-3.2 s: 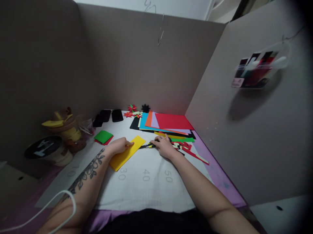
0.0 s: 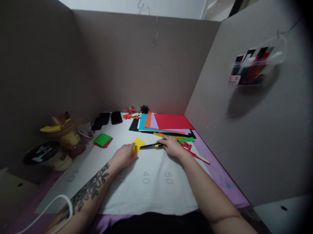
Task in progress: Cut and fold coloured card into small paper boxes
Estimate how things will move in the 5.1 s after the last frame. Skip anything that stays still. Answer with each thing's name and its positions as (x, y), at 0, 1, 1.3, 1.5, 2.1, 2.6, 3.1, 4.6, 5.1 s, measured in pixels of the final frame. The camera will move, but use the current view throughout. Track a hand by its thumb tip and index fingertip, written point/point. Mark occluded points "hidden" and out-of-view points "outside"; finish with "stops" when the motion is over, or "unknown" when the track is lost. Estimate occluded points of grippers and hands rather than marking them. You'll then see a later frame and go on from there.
left hand: (137, 157)/(135, 147) (137, 158)/(135, 150) (137, 156)/(136, 148) (133, 151)/(134, 140) (137, 156)/(137, 149) (137, 157)/(137, 149) (136, 157)/(136, 150) (134, 150)/(136, 149) (131, 149)/(138, 146)

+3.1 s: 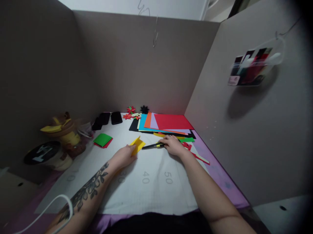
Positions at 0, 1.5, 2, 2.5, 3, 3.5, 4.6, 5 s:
folded yellow card strip: (131, 151) (129, 154) (128, 155) (128, 154) (127, 154) (126, 154) (126, 156) (124, 160)
left hand: (136, 157)/(136, 150) (134, 151)/(135, 149) (131, 149)/(138, 146) (131, 151)/(136, 148) (127, 149)/(134, 141) (131, 149)/(133, 143) (131, 152)/(130, 135) (132, 159)/(126, 139)

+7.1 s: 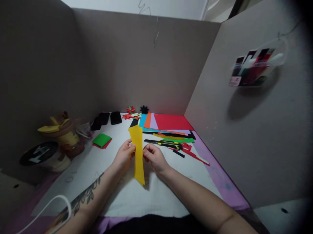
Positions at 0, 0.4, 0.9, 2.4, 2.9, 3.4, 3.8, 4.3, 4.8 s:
black and yellow utility knife: (164, 144) (164, 144) (164, 144) (164, 144) (164, 142) (178, 145) (178, 146) (175, 147) (174, 145)
folded yellow card strip: (138, 154) (140, 154) (140, 156) (143, 138) (140, 148) stops
left hand: (138, 144)/(136, 140) (139, 145)/(138, 141) (138, 145)/(137, 140) (132, 143)/(132, 136) (142, 153)/(141, 139) (145, 153)/(143, 143) (147, 156)/(147, 145) (148, 155)/(148, 147) unknown
right hand: (143, 149)/(145, 153) (143, 148)/(147, 153) (144, 147)/(148, 152) (160, 139)/(159, 137) (161, 142)/(159, 137) (175, 145)/(170, 142) (174, 146)/(169, 143) (165, 148)/(161, 145) (162, 147)/(158, 146)

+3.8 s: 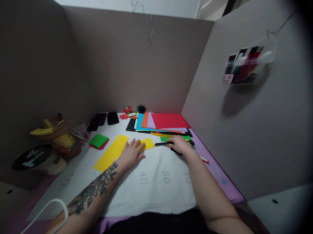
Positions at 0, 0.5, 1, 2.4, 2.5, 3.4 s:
black and yellow utility knife: (175, 144) (171, 145) (170, 143) (170, 148) (170, 148) (167, 148)
right hand: (171, 145)/(167, 142) (163, 147)/(158, 144) (160, 146)/(156, 145) (164, 150)/(159, 149) (163, 150)/(159, 150) (159, 149)/(155, 149)

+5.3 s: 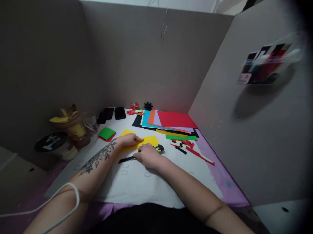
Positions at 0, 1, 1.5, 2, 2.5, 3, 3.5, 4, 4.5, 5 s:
black and yellow utility knife: (142, 154) (177, 142) stops
folded yellow card strip: (141, 143) (141, 144) (142, 148) (144, 148) (132, 149) (128, 152) (131, 133) (141, 136) (139, 142) (136, 143)
yellow card strips: (122, 138) (114, 148) (118, 147) (119, 149) (104, 142) hidden hidden hidden hidden hidden
left hand: (140, 145)/(142, 144) (121, 149)/(117, 141) (121, 142)/(117, 142) (122, 142)/(122, 141) (126, 151)/(125, 150) (126, 154)/(124, 155) (126, 140)/(114, 122) (131, 137)/(130, 130) (131, 142)/(131, 139) (130, 141)/(130, 140)
right hand: (140, 158)/(138, 158) (145, 149)/(144, 142) (147, 154)/(148, 145) (144, 149)/(141, 142) (131, 147)/(131, 144) (124, 153)/(124, 151) (145, 137)/(138, 132) (154, 136)/(153, 131) (151, 140)/(150, 136) (149, 141)/(146, 142)

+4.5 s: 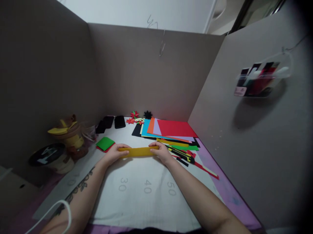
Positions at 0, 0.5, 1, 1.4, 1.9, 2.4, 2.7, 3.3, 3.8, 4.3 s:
folded yellow card strip: (139, 152) (136, 153) (136, 155) (139, 142) (134, 148) (138, 151) (140, 156) (140, 153) stops
left hand: (130, 152)/(130, 150) (129, 151)/(129, 150) (137, 149)/(140, 144) (141, 141)/(145, 140) (135, 140)/(140, 139) (139, 145)/(144, 144) (134, 147)/(135, 140) (135, 164)/(137, 166) (144, 175)/(146, 160) unknown
right hand: (151, 151)/(150, 146) (149, 152)/(146, 152) (140, 161)/(142, 159) (141, 151)/(140, 149) (148, 150)/(144, 150) (149, 161)/(143, 162) (148, 163)/(145, 165) (150, 156)/(149, 159) (148, 155)/(148, 156) (147, 155)/(148, 156)

